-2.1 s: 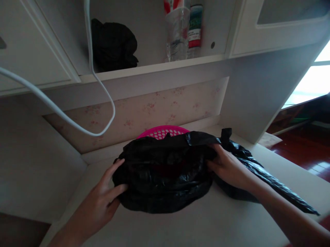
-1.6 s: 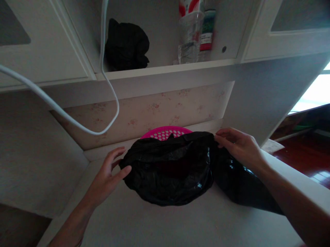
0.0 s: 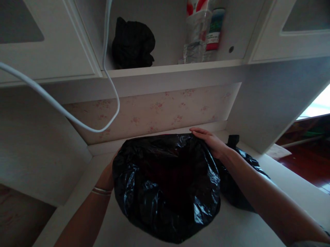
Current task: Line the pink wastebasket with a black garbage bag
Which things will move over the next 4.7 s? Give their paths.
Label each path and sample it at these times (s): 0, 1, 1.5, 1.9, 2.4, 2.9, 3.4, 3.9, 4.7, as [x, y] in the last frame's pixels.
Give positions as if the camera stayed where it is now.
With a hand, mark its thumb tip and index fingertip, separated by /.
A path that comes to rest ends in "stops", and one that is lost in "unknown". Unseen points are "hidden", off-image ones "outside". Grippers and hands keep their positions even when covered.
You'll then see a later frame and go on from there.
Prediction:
pink plastic wastebasket: [166, 180] [171, 181] [171, 180] [169, 185] [160, 182] [154, 187] [150, 182] [146, 184] [149, 185]
open black garbage bag: [166, 187] [173, 186] [173, 184] [168, 185] [157, 183] [155, 188] [150, 183] [144, 189] [144, 192]
right hand: [191, 133]/[189, 130] [187, 144]/[188, 146] [206, 230]/[183, 190] outside/[200, 213] [203, 198]/[185, 190] [206, 245]/[170, 205] [193, 214]/[179, 197] [199, 218]/[163, 194] outside/[154, 210]

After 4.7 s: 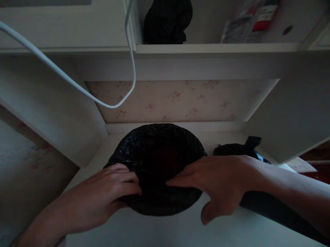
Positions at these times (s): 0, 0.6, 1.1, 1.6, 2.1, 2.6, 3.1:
pink plastic wastebasket: [162, 165] [163, 167] [163, 168] [166, 172] [167, 176] [166, 181] [167, 179]
open black garbage bag: [159, 169] [158, 169] [159, 168] [164, 174] [166, 174] [166, 186] [168, 183]
right hand: [207, 229]/[167, 185] [205, 202]/[196, 187] [204, 185]/[195, 181] [216, 228]/[177, 189] [214, 226]/[197, 199] [221, 236]/[180, 198] outside/[174, 197]

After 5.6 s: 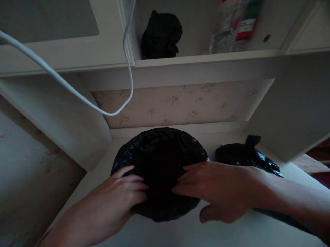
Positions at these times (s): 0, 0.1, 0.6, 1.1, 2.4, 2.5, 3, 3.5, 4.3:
pink plastic wastebasket: [162, 170] [162, 171] [165, 167] [166, 166] [163, 163] [162, 162] [161, 159] [166, 161] [164, 164]
open black garbage bag: [161, 174] [159, 174] [161, 169] [161, 164] [163, 166] [161, 166] [159, 160] [166, 164] [163, 168]
left hand: [139, 200]/[149, 204] [146, 219]/[162, 191] [148, 204]/[145, 210] [170, 205]/[177, 195] [132, 160]/[136, 151] [150, 182]/[156, 173] [166, 175]/[167, 180] [145, 169]/[149, 161] [157, 202]/[154, 190]
right hand: [202, 220]/[175, 196] [200, 210]/[176, 187] [192, 187]/[198, 188] [198, 175]/[187, 163] [194, 182]/[179, 159] [193, 173]/[182, 158] [183, 161]/[185, 167] [188, 185]/[175, 164] [189, 197]/[191, 176]

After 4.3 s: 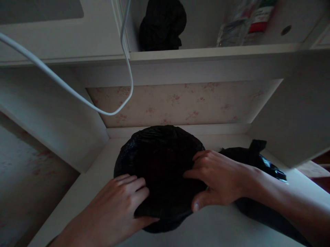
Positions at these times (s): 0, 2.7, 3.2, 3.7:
pink plastic wastebasket: [161, 173] hidden [183, 184] [189, 178]
open black garbage bag: [160, 177] hidden [181, 185] [189, 188]

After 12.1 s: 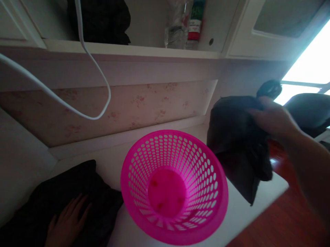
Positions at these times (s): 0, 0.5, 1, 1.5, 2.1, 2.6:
knotted black garbage bag: [238, 141] [228, 148] [203, 167] [199, 177] [188, 192] [186, 205]

